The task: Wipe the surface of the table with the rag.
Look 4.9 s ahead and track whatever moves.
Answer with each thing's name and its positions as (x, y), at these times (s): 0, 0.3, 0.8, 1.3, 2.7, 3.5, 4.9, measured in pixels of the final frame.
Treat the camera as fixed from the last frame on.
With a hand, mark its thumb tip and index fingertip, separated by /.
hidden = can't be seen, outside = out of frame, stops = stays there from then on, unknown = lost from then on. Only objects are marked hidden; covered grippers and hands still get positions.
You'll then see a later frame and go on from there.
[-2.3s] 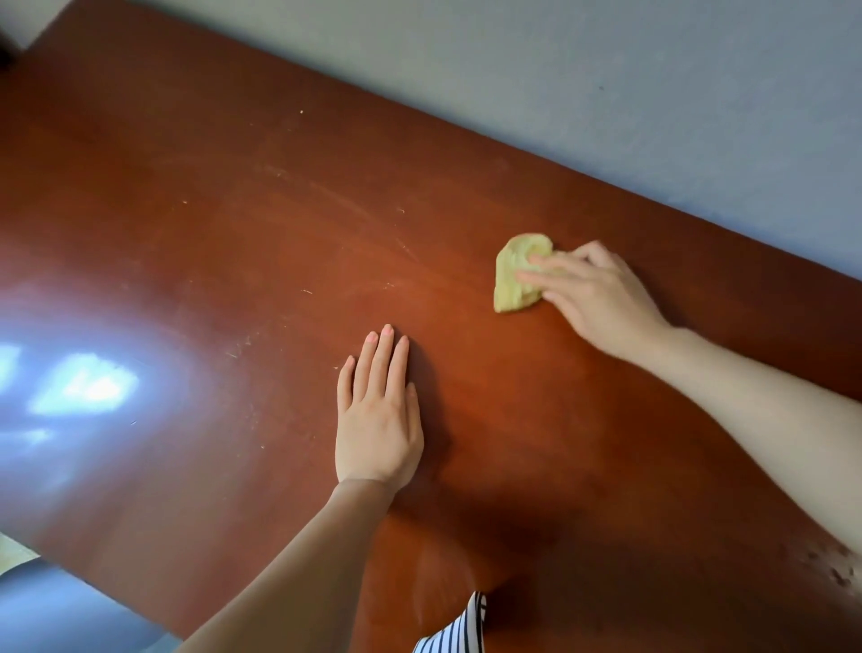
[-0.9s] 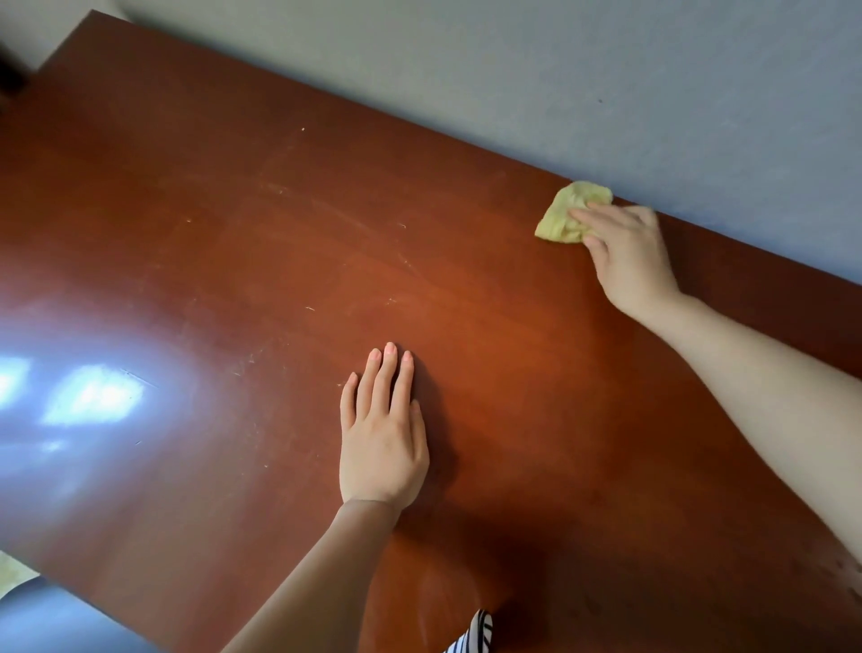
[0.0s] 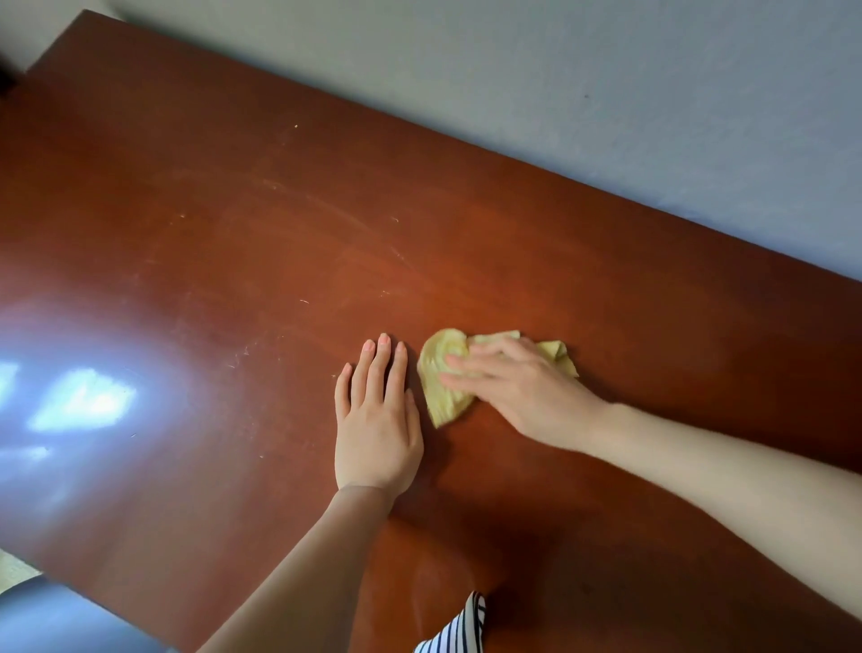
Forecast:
yellow rag: (482, 372) (507, 426) (505, 196) (464, 332) (444, 419) (402, 323) (261, 630)
left hand: (404, 386)/(397, 348) (405, 386)/(396, 350) (405, 386)/(397, 350) (400, 385)/(397, 351) (355, 456)/(360, 415) (269, 494)/(254, 453) outside/(95, 624)
right hand: (480, 389)/(444, 375) (525, 429)/(482, 432) (510, 202)/(492, 178) (453, 353)/(428, 330) (431, 437)/(413, 405) (394, 331)/(388, 302) (289, 633)/(243, 650)

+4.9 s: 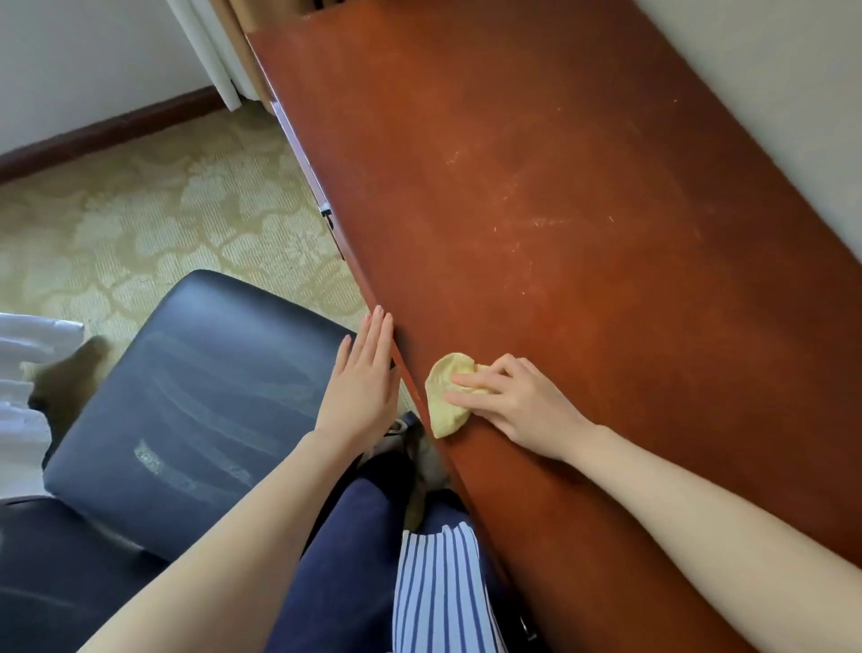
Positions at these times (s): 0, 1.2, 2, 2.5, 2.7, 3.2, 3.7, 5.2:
yellow rag: (463, 392) (494, 426) (503, 316) (502, 464) (446, 413) (404, 288) (500, 424) (622, 339)
left hand: (392, 359)/(382, 308) (357, 350)/(392, 296) (348, 356)/(391, 301) (355, 371)/(384, 305) (359, 379)/(370, 324) (346, 367)/(347, 319) (456, 338)/(431, 280) (467, 329)/(434, 277)
right hand: (475, 408)/(449, 393) (512, 426)/(477, 434) (509, 334)/(488, 309) (523, 465)/(487, 472) (468, 412)/(437, 415) (404, 297)/(383, 276) (516, 449)/(488, 425) (619, 356)/(612, 326)

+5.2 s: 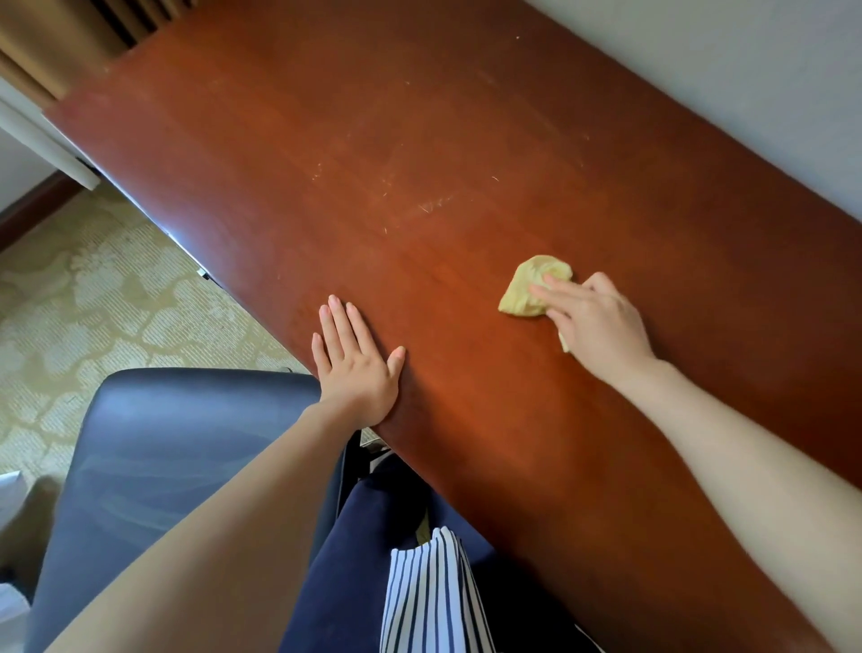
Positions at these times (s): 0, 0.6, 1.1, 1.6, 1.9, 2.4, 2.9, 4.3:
yellow rag: (547, 294) (447, 215) (455, 336) (505, 236) (595, 153) (546, 243) (652, 196) (666, 130)
left hand: (396, 341)/(343, 302) (395, 338)/(339, 301) (385, 350)/(343, 302) (406, 267)/(401, 224) (463, 209)/(459, 172) (475, 202)/(462, 173) (479, 208)/(465, 169) (473, 199)/(458, 162)
right hand: (550, 311)/(533, 285) (420, 221)/(416, 197) (401, 390)/(396, 361) (518, 253)/(490, 226) (596, 164)/(586, 142) (540, 264)/(525, 234) (648, 210)/(643, 186) (664, 140)/(664, 116)

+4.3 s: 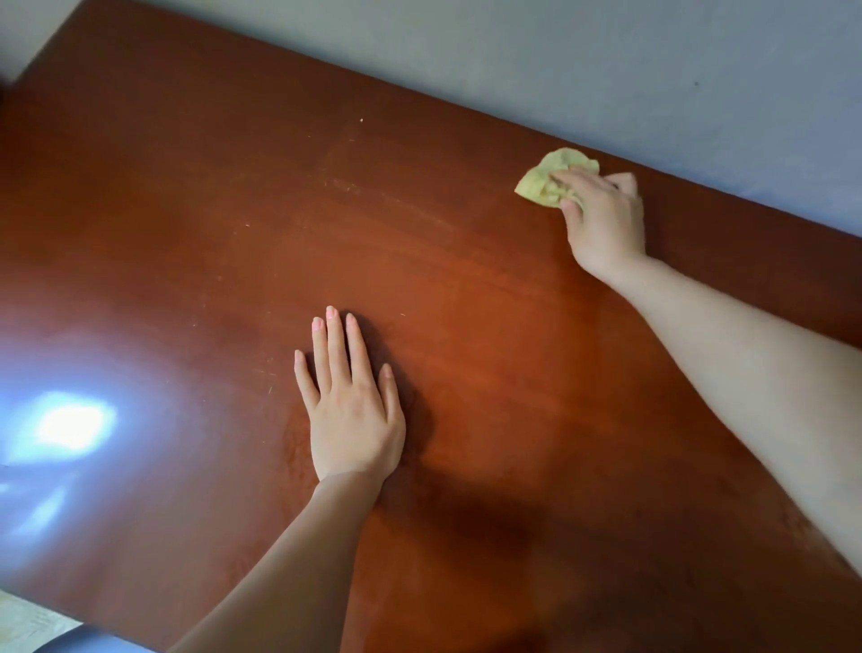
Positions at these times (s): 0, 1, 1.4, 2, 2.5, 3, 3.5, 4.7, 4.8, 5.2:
yellow rag: (567, 183) (506, 328) (573, 171) (427, 256) (520, 273) (551, 142) (402, 241) (441, 130) (397, 154) (395, 276)
right hand: (569, 196)/(558, 166) (519, 353)/(489, 328) (574, 185)/(565, 159) (415, 271)/(391, 248) (529, 297)/(510, 272) (549, 144)/(543, 119) (395, 256)/(369, 234) (435, 138)/(421, 117) (387, 161)/(367, 141) (389, 299)/(367, 270)

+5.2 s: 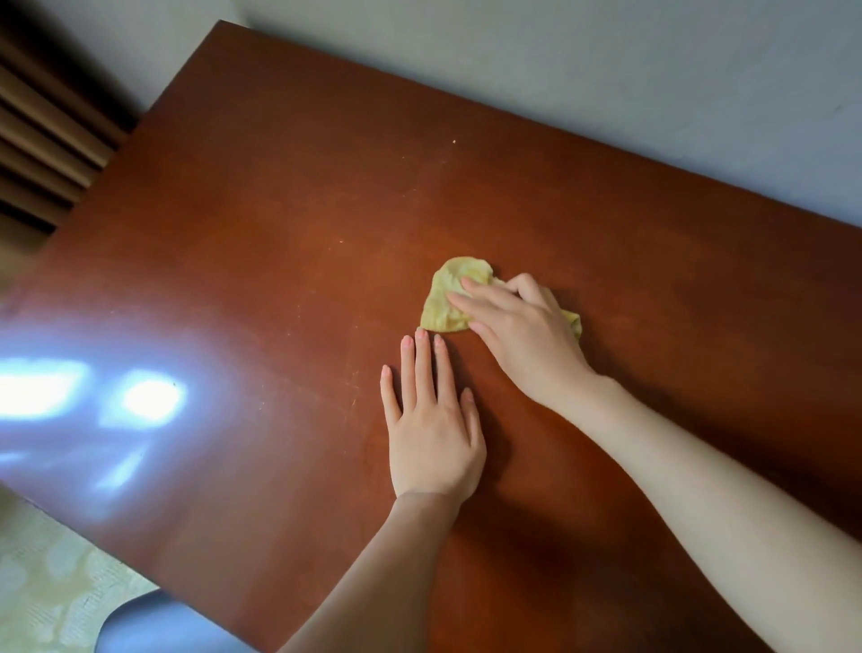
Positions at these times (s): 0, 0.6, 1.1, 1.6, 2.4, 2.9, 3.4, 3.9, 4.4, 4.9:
yellow rag: (482, 300) (583, 195) (471, 262) (477, 370) (362, 652) outside outside (535, 620) (533, 486) (489, 386)
left hand: (461, 386)/(432, 338) (462, 385)/(434, 334) (463, 383)/(433, 335) (423, 413)/(431, 382) (337, 625)/(342, 599) outside (402, 569)/(413, 633) (459, 585)/(461, 542) (303, 535)/(235, 493) (266, 519)/(219, 480)
right hand: (474, 323)/(455, 292) (585, 211)/(571, 183) (465, 262)/(439, 236) (467, 383)/(444, 354) (414, 589)/(419, 596) (549, 597)/(541, 637) outside/(482, 558) (542, 547)/(538, 536) (466, 533)/(463, 459) (428, 374)/(431, 348)

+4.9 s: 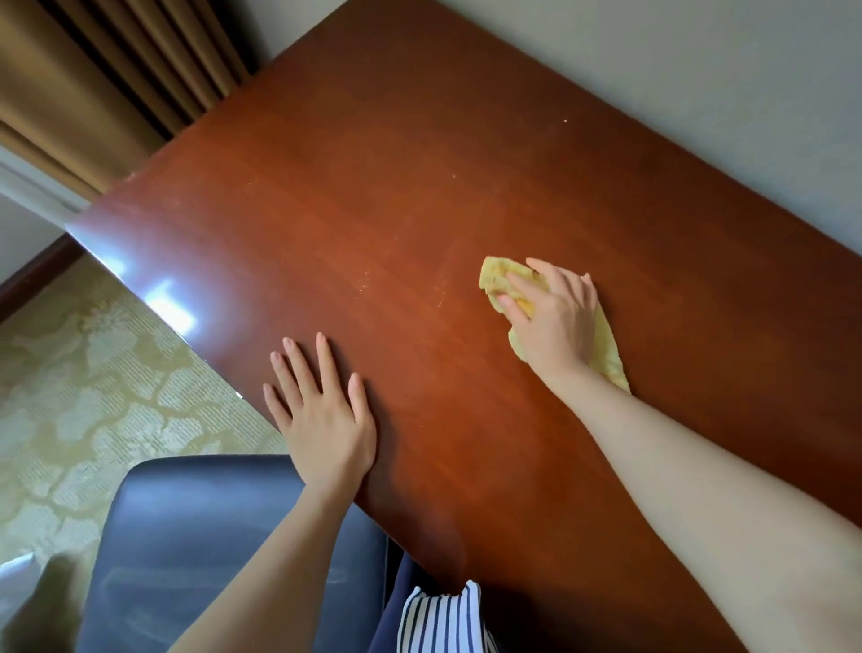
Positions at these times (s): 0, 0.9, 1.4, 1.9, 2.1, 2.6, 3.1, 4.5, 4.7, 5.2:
yellow rag: (552, 320) (512, 406) (531, 224) (445, 393) (477, 441) (520, 245) (437, 290) (409, 247) (406, 314) (510, 384)
right hand: (504, 298)/(511, 279) (517, 425)/(473, 411) (524, 228)/(517, 200) (425, 410)/(400, 389) (481, 452)/(438, 452) (517, 238)/(496, 218) (413, 299)/(396, 275) (377, 252)/(362, 229) (378, 337)/(358, 314) (516, 380)/(475, 384)

